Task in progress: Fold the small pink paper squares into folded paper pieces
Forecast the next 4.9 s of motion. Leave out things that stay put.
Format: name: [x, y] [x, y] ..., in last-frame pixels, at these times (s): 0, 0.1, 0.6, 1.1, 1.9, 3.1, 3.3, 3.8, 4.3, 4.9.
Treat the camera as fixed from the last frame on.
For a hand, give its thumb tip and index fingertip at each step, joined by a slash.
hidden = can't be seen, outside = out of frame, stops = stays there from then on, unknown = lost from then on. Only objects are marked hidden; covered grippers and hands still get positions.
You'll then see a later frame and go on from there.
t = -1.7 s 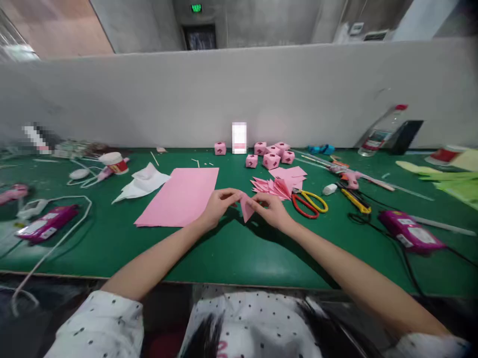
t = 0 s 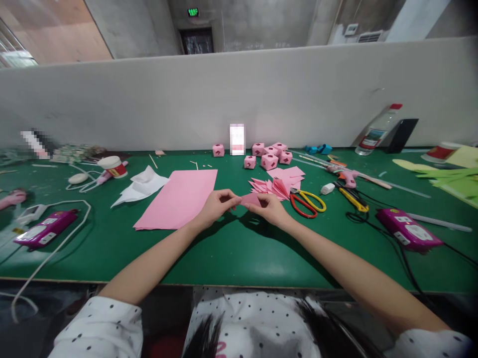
folded pink paper piece: [250, 200] [251, 199] [246, 196] [241, 191] [247, 195] [245, 198] [247, 201] [247, 198] stops
right hand: [245, 205]/[246, 207] [245, 205]/[249, 209] [254, 201]/[258, 204] [253, 193]/[256, 184] [249, 201]/[256, 206] [259, 191]/[261, 194] [260, 186]/[256, 190] [252, 192]/[246, 205] [277, 182]/[282, 175] [281, 179]/[283, 178]

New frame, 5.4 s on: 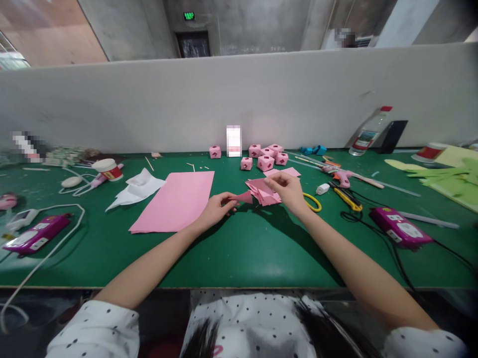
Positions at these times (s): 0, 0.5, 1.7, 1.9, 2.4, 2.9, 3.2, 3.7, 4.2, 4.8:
folded pink paper piece: [244, 198] [244, 200] [241, 202] [242, 199] [242, 200] [241, 198] [241, 197] [247, 207] [248, 208] [247, 204]
folded pink paper piece: [262, 186] [252, 189] [243, 199] hidden hidden hidden hidden hidden hidden hidden
folded pink paper piece: hidden hidden hidden [266, 192] [267, 194] [262, 197] [258, 194] [250, 202] [248, 203] hidden
left hand: [238, 202]/[240, 200] [238, 201]/[239, 201] [238, 196]/[239, 198] [234, 193]/[237, 198] [234, 193]/[236, 196] [233, 193]/[235, 197] [233, 192]/[234, 197] [241, 197]/[243, 205] [244, 204]/[243, 205] [240, 200]/[241, 202]
right hand: [264, 179]/[266, 182] [259, 185]/[259, 186] [244, 208]/[239, 205] [257, 199]/[258, 190] [267, 189]/[264, 191] [255, 193]/[256, 195] [255, 194]/[256, 195] [250, 199]/[251, 198] [249, 199]/[248, 199] [271, 203]/[269, 203]

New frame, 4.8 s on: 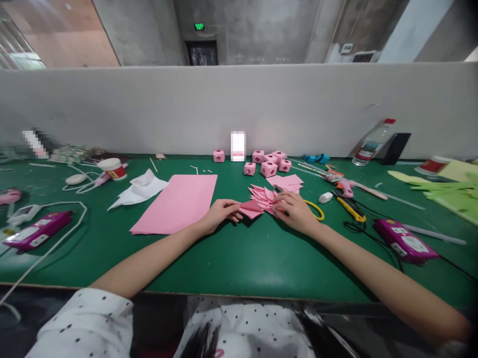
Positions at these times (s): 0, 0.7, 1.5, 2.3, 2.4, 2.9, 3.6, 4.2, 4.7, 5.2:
folded pink paper piece: [269, 204] [252, 205] [252, 212] hidden hidden hidden hidden hidden hidden hidden
folded pink paper piece: hidden hidden hidden [285, 188] [287, 183] [251, 206] [252, 208] hidden hidden hidden
left hand: [243, 206]/[243, 207] [244, 208]/[246, 211] [249, 215]/[247, 213] [242, 207]/[244, 208] [242, 206]/[244, 209] [241, 210]/[246, 210] [248, 213]/[247, 212] stops
right hand: [274, 211]/[272, 211] [253, 209]/[257, 209] [248, 213]/[251, 210] [291, 191]/[289, 194] [294, 187]/[291, 189] [261, 208]/[258, 208] [257, 210]/[260, 207] [273, 200]/[273, 195] [273, 198]/[274, 193] [276, 196]/[277, 195]

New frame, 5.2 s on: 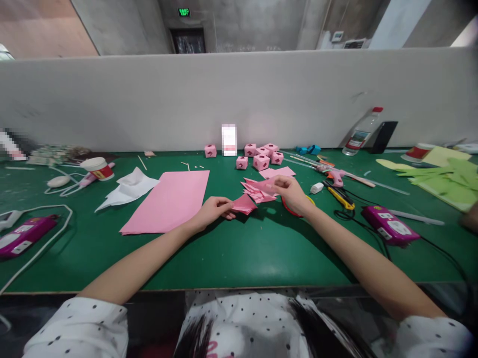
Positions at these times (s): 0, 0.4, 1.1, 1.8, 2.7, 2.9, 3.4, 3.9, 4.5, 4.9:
folded pink paper piece: [262, 185] [244, 201] [243, 202] hidden hidden hidden hidden hidden hidden hidden
folded pink paper piece: hidden hidden hidden [266, 192] [266, 188] [262, 185] [240, 197] [243, 202] [242, 201] hidden
left hand: [238, 205]/[236, 209] [237, 200]/[237, 207] [241, 210]/[240, 207] [237, 205]/[238, 207] [237, 203]/[238, 206] [237, 202]/[238, 205] [233, 195]/[238, 205] [236, 204]/[239, 204] stops
right hand: [266, 188]/[267, 187] [249, 204]/[249, 205] [243, 204]/[248, 202] [268, 199]/[268, 188] [271, 190]/[269, 191] [272, 187]/[269, 188] [253, 201]/[251, 200] [253, 203]/[248, 202] [250, 207]/[248, 203] [248, 206]/[248, 208]

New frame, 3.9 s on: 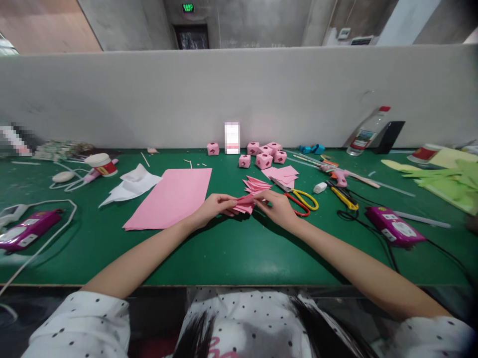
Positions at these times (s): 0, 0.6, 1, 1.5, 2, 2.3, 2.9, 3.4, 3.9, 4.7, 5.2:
folded pink paper piece: hidden hidden hidden hidden [259, 186] [258, 186] [252, 192] [242, 198] [240, 200] hidden hidden
folded pink paper piece: hidden hidden hidden hidden hidden hidden hidden hidden hidden [259, 184] [252, 195]
right hand: [256, 201]/[251, 200] [253, 205]/[251, 201] [251, 205]/[251, 206] [258, 195]/[253, 189] [259, 189]/[257, 182] [257, 188]/[256, 185] [260, 191]/[260, 191] [251, 198]/[251, 198] [246, 197]/[247, 191] [262, 181]/[261, 184] [260, 193]/[260, 194]

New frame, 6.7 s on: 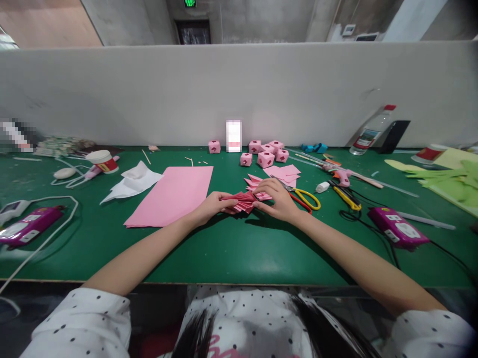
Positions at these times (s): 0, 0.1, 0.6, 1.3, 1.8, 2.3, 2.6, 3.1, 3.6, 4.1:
folded pink paper piece: hidden hidden hidden [258, 176] [249, 194] [245, 195] [244, 195] [245, 196] hidden hidden
right hand: [253, 205]/[252, 195] [253, 205]/[253, 195] [248, 201]/[249, 189] [265, 183]/[257, 178] [262, 196]/[253, 197] [261, 200]/[248, 199] [261, 208]/[244, 204] [262, 197]/[251, 197] [253, 188]/[254, 182] [265, 178]/[262, 180]

